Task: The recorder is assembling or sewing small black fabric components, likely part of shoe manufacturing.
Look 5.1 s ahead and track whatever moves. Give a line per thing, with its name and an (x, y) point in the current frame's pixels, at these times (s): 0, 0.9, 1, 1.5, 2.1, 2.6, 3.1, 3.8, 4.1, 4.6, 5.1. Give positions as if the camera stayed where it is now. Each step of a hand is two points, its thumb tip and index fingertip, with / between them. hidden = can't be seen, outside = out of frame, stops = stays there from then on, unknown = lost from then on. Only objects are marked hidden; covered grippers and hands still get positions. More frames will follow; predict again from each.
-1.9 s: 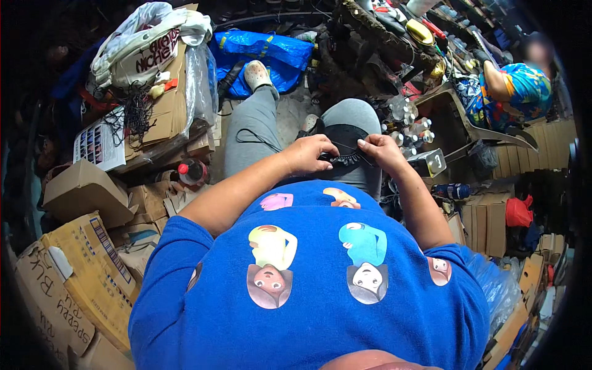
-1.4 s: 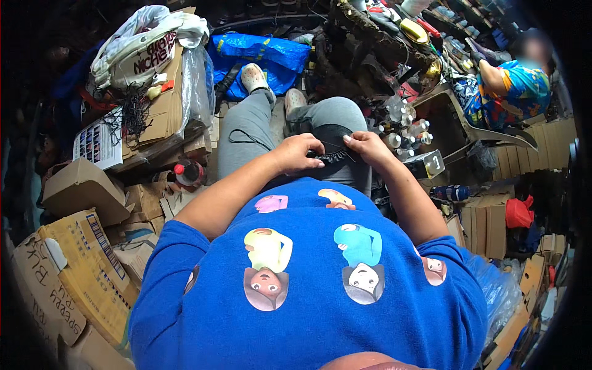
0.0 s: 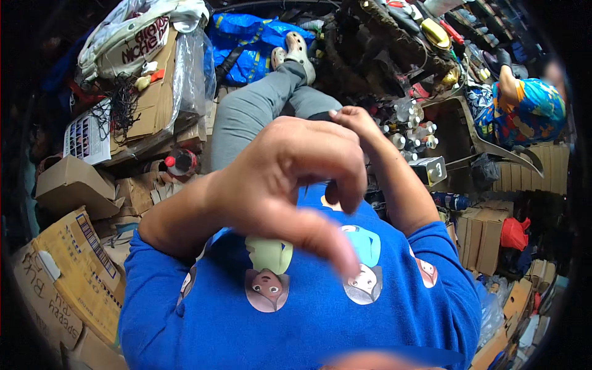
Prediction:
black leather shoe upper: (321, 117) (299, 127) (306, 132) (304, 135) (303, 131) (303, 132) (302, 132) (308, 128) stops
black sewing thread: hidden (289, 160) (292, 159) (326, 123) (325, 134) (295, 155) (329, 135) (293, 155) (326, 136) stops
metal sewing needle: hidden hidden hidden hidden (328, 123) (322, 124) stops
left hand: (335, 287)/(344, 209) (311, 110)/(309, 101) (322, 120)/(317, 111) (321, 120)/(316, 117) (314, 121)/(320, 119) (316, 121)/(323, 119) (316, 122)/(322, 119) (292, 134)/(305, 124) (294, 125)/(304, 117) stops
right hand: (328, 112)/(330, 122) (316, 126)/(324, 134) (321, 128)/(326, 133) (364, 124)/(372, 136) (344, 130)/(334, 124) (339, 134)/(328, 126) (336, 128)/(327, 125) (335, 140)/(325, 128) (338, 136)/(326, 126) (340, 130)/(326, 124) (341, 130)/(325, 124)

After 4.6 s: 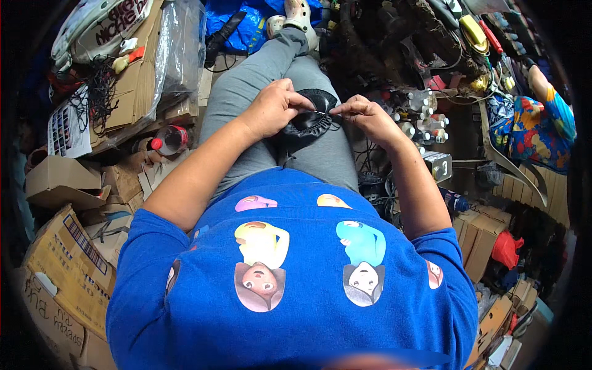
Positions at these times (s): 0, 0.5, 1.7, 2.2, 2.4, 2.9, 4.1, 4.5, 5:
black leather shoe upper: (310, 117) (310, 118) (313, 108) (309, 110) (306, 113) (302, 108) hidden (296, 108) (306, 113)
black sewing thread: (334, 127) (334, 128) hidden hidden hidden (330, 119) (343, 120) (315, 114) (336, 122)
metal sewing needle: (323, 114) (323, 114) (323, 109) (318, 110) (327, 110) (345, 111) hidden hidden hidden
left hand: (296, 113)/(311, 107) (299, 111)/(310, 107) (305, 117)/(315, 109) (308, 113)/(309, 107) (310, 114)/(308, 109) (304, 113)/(305, 106) (320, 112)/(327, 133) (49, 128)/(45, 124) (303, 115)/(303, 100)
right hand: (348, 121)/(332, 112) (349, 120)/(332, 112) (339, 122)/(328, 110) (326, 117)/(321, 108) (326, 116)/(329, 114) (346, 125)/(349, 123) (350, 67)/(333, 77) (445, 159)/(448, 158) (349, 107)/(346, 108)

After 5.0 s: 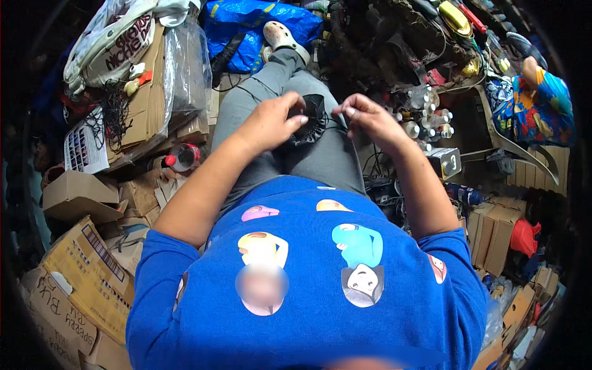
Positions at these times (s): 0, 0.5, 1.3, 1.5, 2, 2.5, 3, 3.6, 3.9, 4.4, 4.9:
black leather shoe upper: (310, 120) (303, 119) (306, 124) (307, 125) (305, 125) (303, 119) (303, 119) (310, 114) (318, 124) (310, 136) (289, 127)
black sewing thread: (335, 124) (335, 114) (290, 98) (277, 94) (246, 86) (337, 109) (335, 117) (247, 108) (242, 103) (207, 121) (179, 361)
left hand: (303, 120)/(301, 106) (256, 109)/(260, 101) (319, 119)/(324, 113) (317, 122)/(326, 117) (313, 121)/(322, 114) (279, 106)/(275, 103) (261, 70)/(270, 88) (311, 145)/(310, 127) (312, 150)/(313, 135) (304, 171)/(303, 143) outside
right hand: (345, 108)/(343, 109) (358, 111)/(355, 110) (335, 125)/(334, 118) (337, 127)/(335, 120) (333, 123)/(329, 122) (365, 78)/(352, 86) (376, 88)/(372, 107) (323, 115)/(327, 95) (332, 127)/(343, 124) (322, 115)/(333, 125) (325, 117)/(335, 120)

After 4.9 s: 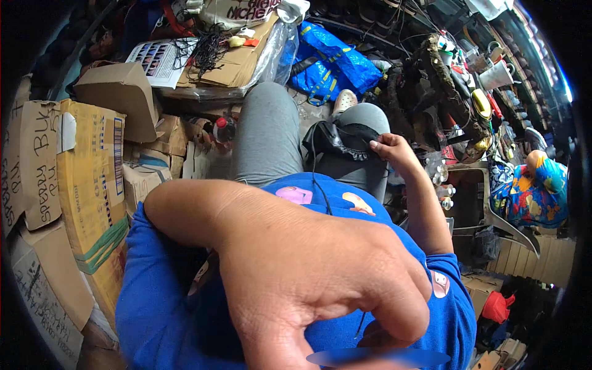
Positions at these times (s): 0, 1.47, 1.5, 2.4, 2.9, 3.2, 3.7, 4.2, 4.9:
black leather shoe upper: (340, 142) (356, 135) (356, 135) (357, 142) (356, 142) (355, 142) (358, 138) stops
black sewing thread: (319, 185) (335, 112) (335, 112) hidden hidden (378, 151) (319, 97) (355, 133) (313, 97)
left hand: outside/(378, 352) (317, 90)/(321, 81) (336, 101)/(340, 94) (369, 135)/(372, 137) (370, 136)/(373, 138) (369, 137)/(372, 138) (341, 128)/(357, 124) (342, 133)/(348, 131) (348, 136)/(358, 135)
right hand: (370, 144)/(375, 150) (377, 130)/(378, 132) (381, 127)/(383, 129) (383, 152)/(379, 145) (378, 150)/(377, 144) (378, 149)/(374, 146) (377, 158)/(373, 146) (379, 160)/(374, 144) (381, 151)/(373, 142)

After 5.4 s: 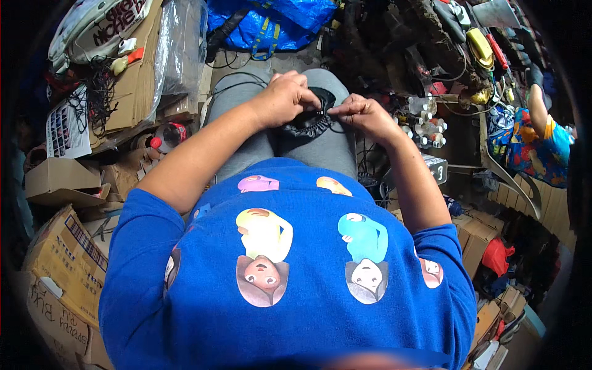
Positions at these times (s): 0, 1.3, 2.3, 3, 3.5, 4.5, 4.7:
black sewing thread: (236, 82) (244, 79) (321, 110) (299, 104) (239, 82) (242, 71) (241, 79)
left hand: (304, 109)/(316, 109) (300, 111)/(298, 107) (276, 109)/(286, 103) (76, 102)/(80, 92) (315, 108)/(322, 90) (316, 115)/(326, 112) (313, 105)/(320, 95)
right hand: (343, 122)/(329, 112) (339, 114)/(342, 111) (347, 117)/(347, 115) (434, 142)/(432, 132) (347, 111)/(343, 102) (341, 114)/(335, 115) (336, 115)/(332, 106)

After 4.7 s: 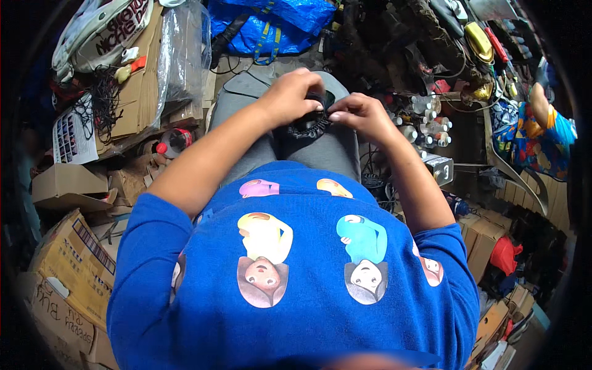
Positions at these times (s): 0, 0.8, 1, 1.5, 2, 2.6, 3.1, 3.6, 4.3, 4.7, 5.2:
black sewing thread: (240, 85) (338, 114) (346, 119) (340, 134) (295, 129) (311, 133) (335, 137) (310, 123) (311, 124) (310, 121) (270, 105)
metal sewing needle: hidden hidden hidden hidden hidden hidden (333, 123) (326, 119) (327, 120) (323, 117) (317, 114)
left hand: (313, 108)/(319, 98) (271, 60)/(269, 84) (233, 84)/(234, 73) (291, 143)/(296, 131) unknown
right hand: (336, 117)/(332, 108) (378, 91)/(378, 113) (379, 126)/(375, 118) (323, 109)/(334, 113) (323, 109)/(328, 106) (336, 135)/(343, 140) (351, 136)/(343, 127) (344, 136)/(334, 123) (343, 126)/(334, 118) (335, 126)/(329, 116) (340, 140)/(328, 124)

